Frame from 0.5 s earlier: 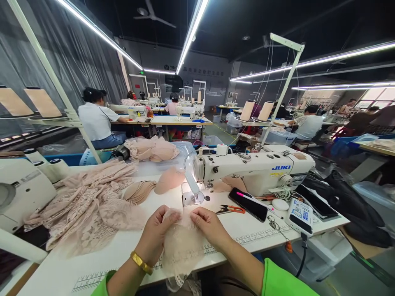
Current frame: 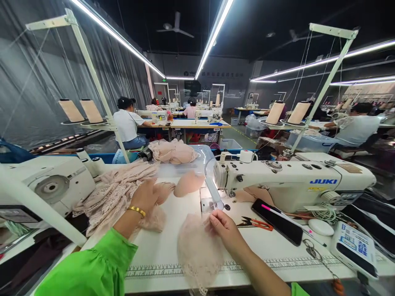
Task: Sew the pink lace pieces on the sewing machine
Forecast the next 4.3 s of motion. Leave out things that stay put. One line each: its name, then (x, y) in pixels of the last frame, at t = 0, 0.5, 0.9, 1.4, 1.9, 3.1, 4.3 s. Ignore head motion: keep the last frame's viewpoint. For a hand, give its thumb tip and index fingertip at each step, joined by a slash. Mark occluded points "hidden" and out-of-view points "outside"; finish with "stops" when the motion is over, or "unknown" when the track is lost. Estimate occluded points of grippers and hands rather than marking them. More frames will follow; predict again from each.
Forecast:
pink lace piece: (200, 249) (199, 247) (204, 255) (186, 219) (187, 231) (191, 230) (194, 220)
beige foam bra cup pad: (172, 195) (180, 200) (189, 236) (193, 215) (194, 224) (198, 221) (202, 213)
right hand: (210, 214)/(210, 225) (216, 208)/(209, 216) (205, 223)/(209, 225) (215, 218)/(207, 221) (218, 226)/(209, 229) (218, 229)/(223, 237) (222, 217)/(217, 219)

